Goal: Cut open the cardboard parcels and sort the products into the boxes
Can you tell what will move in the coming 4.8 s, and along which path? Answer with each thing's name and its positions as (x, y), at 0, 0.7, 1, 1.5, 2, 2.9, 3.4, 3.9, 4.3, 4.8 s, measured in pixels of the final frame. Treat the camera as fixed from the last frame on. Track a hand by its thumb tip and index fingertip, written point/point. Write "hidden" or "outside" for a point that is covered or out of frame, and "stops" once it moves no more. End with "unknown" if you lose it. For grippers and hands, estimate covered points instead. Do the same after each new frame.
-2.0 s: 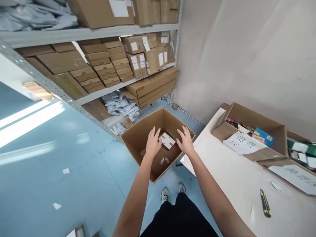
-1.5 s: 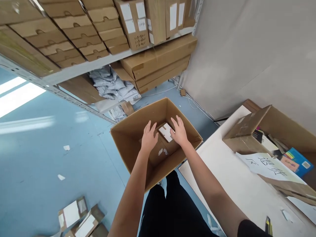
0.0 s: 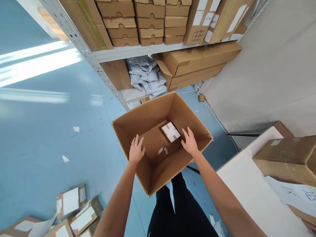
small taped cardboard parcel: (170, 132) (170, 132) (170, 132) (171, 132) (171, 133) (159, 137) (154, 141) (154, 140) (156, 143) (154, 138)
left hand: (144, 147)/(143, 137) (166, 135)/(164, 128) (168, 141)/(166, 135) (171, 141)/(171, 136) (168, 142)/(167, 136) (164, 142)/(157, 140) (160, 147)/(151, 144) (157, 144)/(147, 142) (154, 145)/(146, 142) (152, 143)/(148, 138)
right hand: (183, 140)/(182, 129) (178, 127)/(177, 119) (176, 130)/(175, 123) (177, 134)/(177, 128) (177, 134)/(179, 130) (163, 139)/(162, 137) (160, 146)/(160, 137) (161, 141)/(159, 134) (160, 142)/(159, 136) (159, 139)/(156, 134)

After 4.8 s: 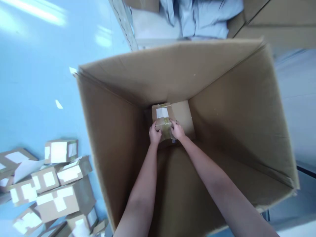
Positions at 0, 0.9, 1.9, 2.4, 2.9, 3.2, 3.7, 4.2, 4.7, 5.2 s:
small taped cardboard parcel: (163, 119) hidden outside outside outside outside outside outside outside outside

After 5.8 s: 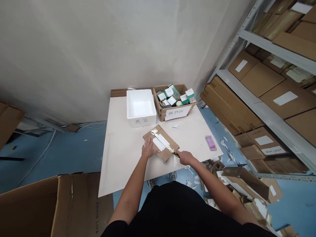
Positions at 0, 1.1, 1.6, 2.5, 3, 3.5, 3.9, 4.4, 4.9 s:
black and yellow utility knife: (176, 154) (177, 137) (176, 137) (176, 138) (176, 140) (177, 139) (181, 136) (174, 138) (168, 143)
left hand: (159, 150)/(152, 138) (161, 147)/(154, 140) (161, 147)/(154, 140) (161, 147)/(154, 140) (162, 147)/(155, 140) (162, 147)/(155, 140) (161, 148)/(156, 140) (151, 148)/(146, 143) (148, 149)/(144, 145)
right hand: (181, 160)/(176, 153) (179, 140)/(177, 136) (178, 140)/(177, 136) (177, 143)/(175, 138) (178, 145)/(176, 140) (180, 144)/(178, 141) (182, 141)/(181, 136) (169, 144)/(175, 136) (165, 148)/(171, 139)

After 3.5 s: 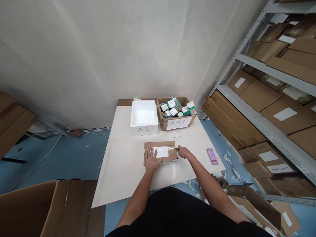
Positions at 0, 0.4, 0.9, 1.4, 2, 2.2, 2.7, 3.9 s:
black and yellow utility knife: (177, 149) (182, 147) (174, 148) (169, 153) (182, 142) (184, 147) (180, 147) (182, 151)
left hand: (162, 157)/(156, 149) (160, 157)/(156, 149) (151, 157)/(146, 152) (148, 158)/(144, 153) (167, 154)/(162, 147) (168, 156)/(163, 150) (169, 159)/(165, 151) (168, 159)/(165, 152)
right hand: (180, 155)/(178, 151) (182, 151)/(182, 146) (169, 154)/(176, 146) (165, 158)/(171, 149) (184, 145)/(184, 140) (185, 150)/(183, 144) (182, 153)/(178, 144) (186, 159)/(182, 151)

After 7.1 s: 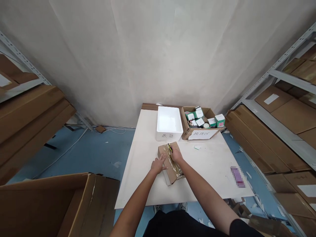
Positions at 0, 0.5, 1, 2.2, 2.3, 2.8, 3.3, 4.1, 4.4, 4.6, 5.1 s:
small taped cardboard parcel: (171, 163) (172, 162) (173, 162) (175, 162) (176, 161) (177, 161) (177, 162) (178, 162) (174, 158) (173, 161) (171, 162)
black and yellow utility knife: (170, 149) (174, 159) (183, 175) (189, 179) (192, 181) (199, 168) (194, 168) (188, 166) (185, 150) (186, 158) (188, 150)
left hand: (169, 167)/(166, 156) (169, 167)/(166, 156) (169, 168)/(167, 156) (171, 167)/(168, 156) (173, 167)/(169, 157) (180, 169)/(178, 159) (181, 171)/(177, 160) (170, 163)/(169, 155) (169, 166)/(166, 164) (166, 169)/(171, 161) (175, 175)/(174, 166)
right hand: (170, 152)/(170, 145) (172, 165)/(172, 158) (188, 180)/(182, 171) (194, 189)/(187, 180) (196, 185)/(190, 177) (200, 173)/(199, 165) (196, 177)/(194, 168) (186, 169)/(187, 167) (184, 153)/(185, 152) (185, 162)/(185, 160) (187, 154)/(187, 153)

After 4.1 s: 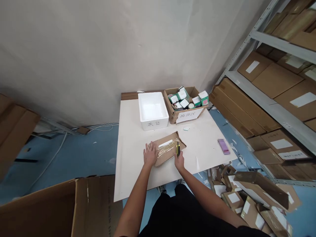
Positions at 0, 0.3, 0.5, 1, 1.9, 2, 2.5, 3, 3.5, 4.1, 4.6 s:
small taped cardboard parcel: (167, 148) (163, 146) (162, 149) stops
black and yellow utility knife: (178, 149) (173, 135) (175, 143) (175, 135) (181, 147) (183, 145) (183, 147) (184, 146) (184, 149) (184, 150) (183, 152)
left hand: (159, 151)/(157, 144) (158, 155)/(155, 153) (156, 158)/(160, 149) (166, 161)/(164, 153) unknown
right hand: (176, 153)/(176, 151) (172, 139)/(173, 137) (173, 147)/(173, 145) (174, 140)/(174, 138) (183, 152)/(182, 145) (184, 152)/(182, 144) (183, 150)/(183, 146) (182, 147)/(183, 145) (183, 151)/(183, 148) (184, 153)/(184, 150) (184, 156)/(182, 153)

